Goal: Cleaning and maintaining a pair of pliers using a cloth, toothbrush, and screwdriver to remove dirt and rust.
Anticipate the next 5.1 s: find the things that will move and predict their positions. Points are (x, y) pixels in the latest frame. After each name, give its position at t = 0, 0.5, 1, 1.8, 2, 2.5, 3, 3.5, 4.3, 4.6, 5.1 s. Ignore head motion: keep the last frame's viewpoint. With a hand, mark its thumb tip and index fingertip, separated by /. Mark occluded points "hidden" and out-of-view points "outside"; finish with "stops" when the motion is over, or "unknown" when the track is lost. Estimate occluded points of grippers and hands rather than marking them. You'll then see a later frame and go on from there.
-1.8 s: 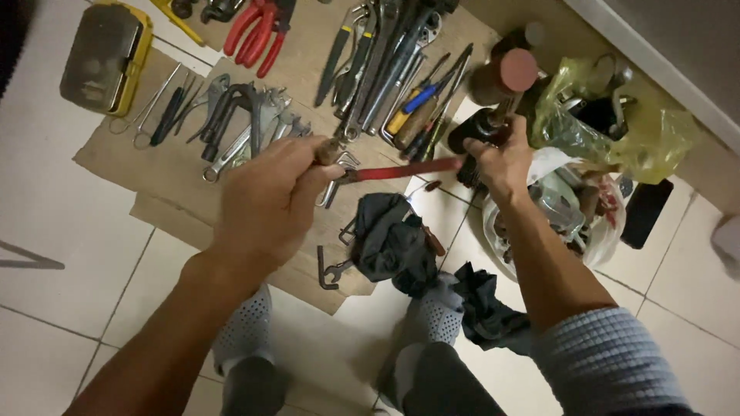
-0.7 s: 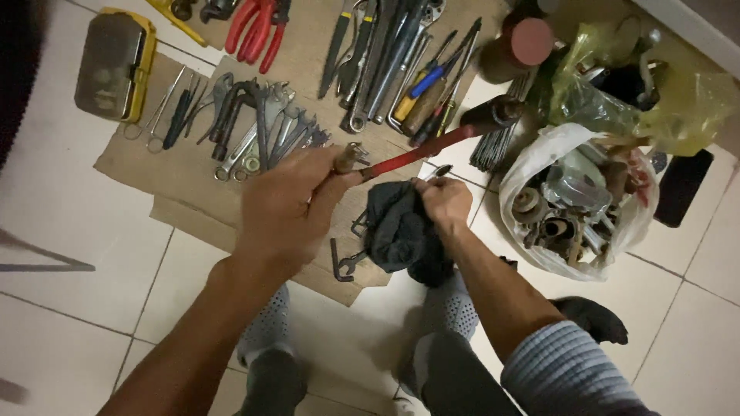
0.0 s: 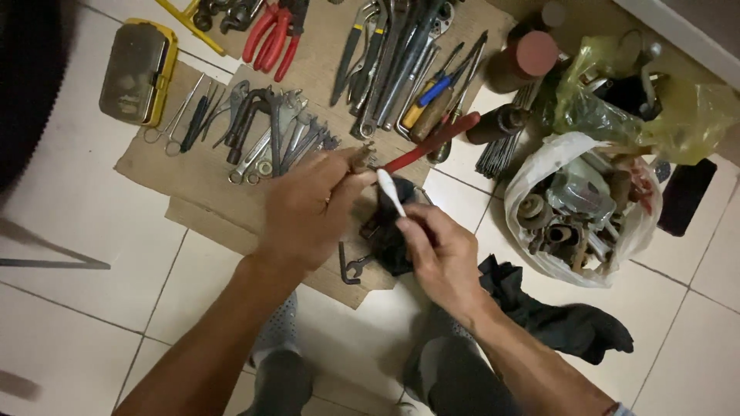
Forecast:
large red-handled pliers: (390, 168) (386, 162) (394, 162) (391, 163) (384, 167) (394, 157) (373, 170) (371, 167) (376, 177) (376, 176) (384, 172)
white and blue toothbrush: (402, 213) (393, 207) (401, 202) (398, 209) (415, 211) (411, 224) (419, 193) (420, 198) (436, 193) (430, 194) (415, 204)
left hand: (377, 171)/(364, 177) (365, 170)/(365, 149) (383, 171)/(380, 155) (380, 174)/(378, 156) (376, 175)/(369, 156) (373, 167)/(367, 162) (362, 156)/(350, 172) (322, 135)/(324, 143) (313, 134)/(323, 151) stops
right hand: (401, 221)/(397, 212) (396, 209)/(387, 229) (402, 212)/(397, 215) (402, 208)/(394, 232) (422, 198)/(409, 215) (414, 203)/(404, 214) (419, 195)/(419, 191) (421, 201)/(413, 201) (440, 192)/(436, 191) (432, 194)/(430, 191) (412, 206)/(412, 201)

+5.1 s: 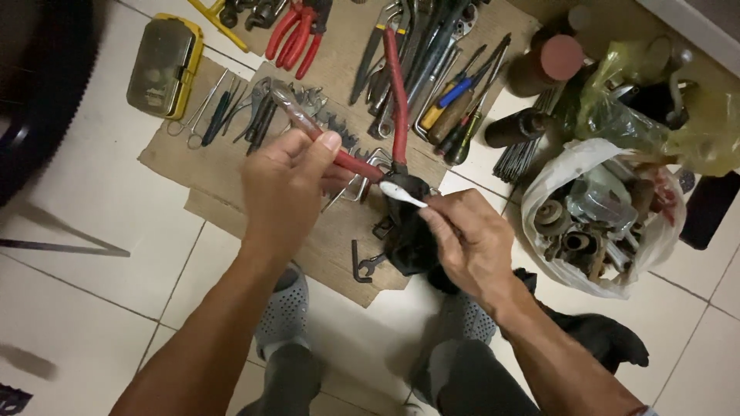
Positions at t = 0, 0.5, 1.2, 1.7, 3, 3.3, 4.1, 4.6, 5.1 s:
large red-handled pliers: (394, 174) (387, 175) (384, 170) (403, 184) (373, 169) (364, 167) (342, 185) (352, 191) (329, 178)
white and blue toothbrush: (425, 207) (443, 203) (448, 204) (502, 187) (522, 159) (452, 222) (413, 245) (396, 256) (402, 255)
left hand: (329, 132)/(336, 150) (325, 131)/(332, 150) (305, 131)/(318, 148) (326, 144)/(338, 154) (346, 181)/(353, 155) (344, 188)/(348, 166) (320, 154)/(341, 161) (346, 171)/(353, 171) (362, 176)/(364, 183)
right hand: (422, 209)/(422, 204) (437, 205)/(439, 198) (444, 206)/(441, 199) (470, 176)/(453, 165) (514, 169)/(487, 168) (455, 230)/(431, 218) (413, 257)/(395, 252) (386, 240)/(382, 267) (395, 235)/(387, 259)

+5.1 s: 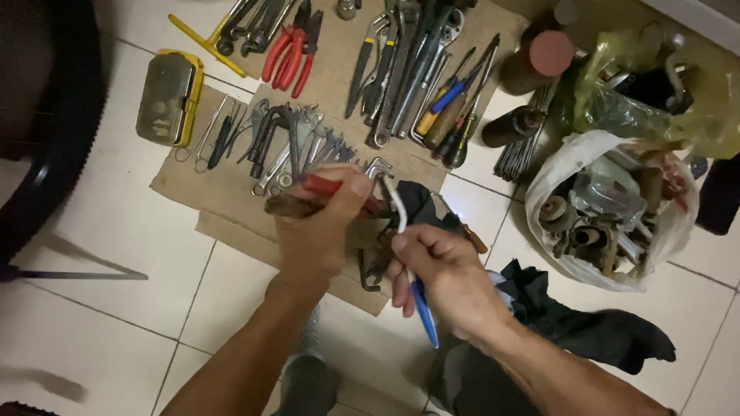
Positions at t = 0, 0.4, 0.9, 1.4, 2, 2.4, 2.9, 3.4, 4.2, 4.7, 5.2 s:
large red-handled pliers: (330, 191) (417, 297) (435, 219) (434, 211) (422, 206) (424, 208) (426, 217) (420, 219) (422, 225) (414, 213) (433, 232)
white and blue toothbrush: (408, 261) (432, 254) (479, 231) (480, 228) (508, 209) (483, 215) (507, 194) (481, 206) (456, 232) (506, 240) (483, 220)
left hand: (361, 187)/(364, 193) (433, 324)/(435, 274) (440, 381)/(449, 241) (429, 258)/(424, 256) (387, 219)/(395, 246) (402, 222)/(407, 258) (403, 234)/(410, 267) (405, 235)/(411, 256) (409, 238)/(414, 252) (403, 240)/(411, 228) (400, 256)/(419, 262)
right hand: (400, 242)/(394, 266) (434, 227)/(412, 272) (447, 239)/(440, 230) (443, 232)/(443, 224) (498, 213)/(483, 211) (480, 221)/(479, 238) (499, 205)/(509, 198) (485, 204)/(486, 209) (444, 247)/(449, 249) (510, 205)/(494, 222) (488, 230)/(486, 215)

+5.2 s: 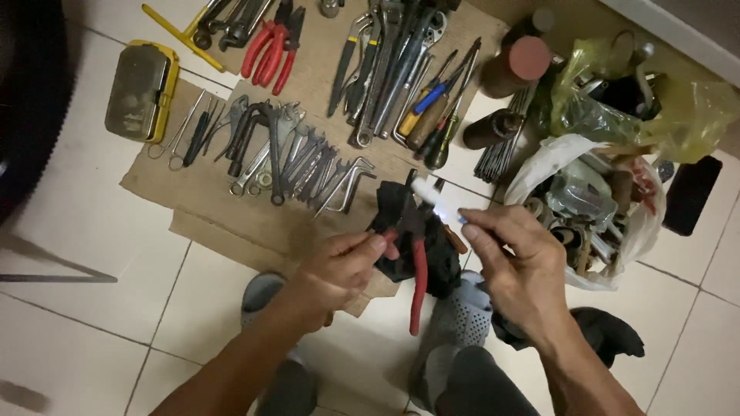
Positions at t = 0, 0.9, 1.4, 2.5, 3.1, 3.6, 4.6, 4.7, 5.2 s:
large red-handled pliers: (410, 229) (405, 223) (398, 221) (398, 222) (388, 223) (393, 243) (411, 254) (410, 253) (402, 268)
white and blue toothbrush: (459, 217) (480, 208) (451, 228) (469, 207) (453, 218) (452, 226) (446, 219) (444, 221) (457, 223)
left hand: (377, 253)/(396, 259) (372, 233)/(387, 252) (355, 223)/(375, 252) (358, 228)/(390, 243) (374, 245)/(394, 255) (390, 298)/(375, 283) (377, 245)/(404, 292) (377, 246)/(401, 292) (382, 268)/(408, 298)
right hand: (463, 227)/(462, 212) (481, 218)/(484, 213) (454, 234)/(457, 230) (477, 211)/(481, 208) (455, 225)/(458, 218) (461, 232)/(459, 230) (453, 229)/(451, 226) (450, 229)/(448, 226) (465, 232)/(461, 225)

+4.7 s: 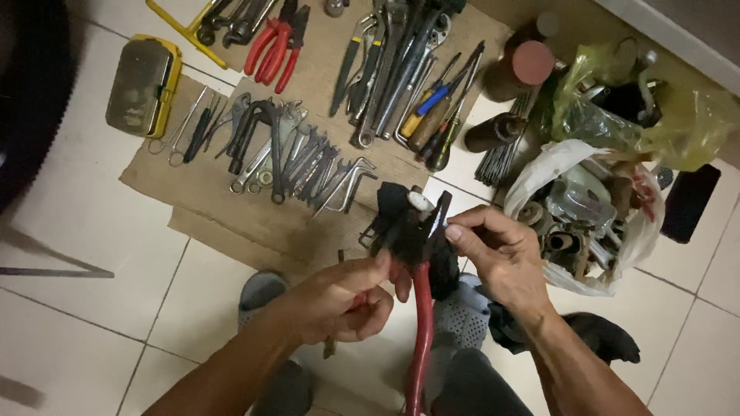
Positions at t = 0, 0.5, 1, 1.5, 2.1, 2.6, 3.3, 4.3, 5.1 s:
large red-handled pliers: (412, 257) (402, 271) (403, 268) (407, 264) (399, 262) (404, 258) (406, 251) (394, 230) (381, 234)
white and blue toothbrush: (446, 224) (459, 228) (459, 234) (450, 224) (455, 224) (442, 215) (462, 225) (480, 210) (474, 213)
left hand: (379, 248)/(401, 295) (382, 270)/(407, 301) (391, 310)/(418, 303) (400, 303)/(407, 307) (393, 302)/(410, 311) (396, 302)/(411, 299) (409, 288)/(418, 290) (390, 255)/(400, 263) (384, 256)/(386, 246)
right hand: (452, 233)/(450, 230) (466, 237)/(463, 229) (467, 244)/(464, 234) (456, 236)/(453, 229) (461, 231)/(456, 224) (448, 227)/(446, 217) (472, 233)/(473, 227) (491, 219)/(494, 207) (484, 223)/(489, 214)

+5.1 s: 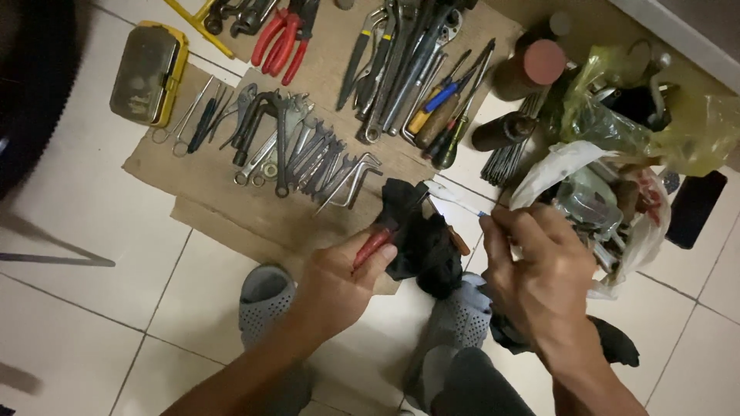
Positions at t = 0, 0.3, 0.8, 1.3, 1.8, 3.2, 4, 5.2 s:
large red-handled pliers: (384, 232) (381, 234) (378, 235) (378, 234) (377, 234) (398, 233) (364, 224) (389, 242)
white and blue toothbrush: (480, 214) (473, 200) (457, 207) (451, 205) (449, 212) (448, 221) (453, 177) (453, 177)
black cloth: (423, 239) (423, 239) (423, 239) (423, 239) (423, 239) (423, 239) (423, 239) (471, 289)
left hand: (386, 255)/(389, 244) (391, 254)/(380, 244) (387, 250)/(377, 244) (386, 254)/(378, 246) (388, 253)/(377, 246) (397, 251)/(406, 261) (320, 276)/(374, 248) (377, 259)/(391, 259)
right hand: (489, 224)/(495, 214) (475, 201)/(481, 206) (461, 208)/(466, 212) (453, 209)/(461, 209) (454, 214)/(459, 215) (453, 225)/(456, 224) (428, 216)/(440, 198) (471, 282)/(468, 283)

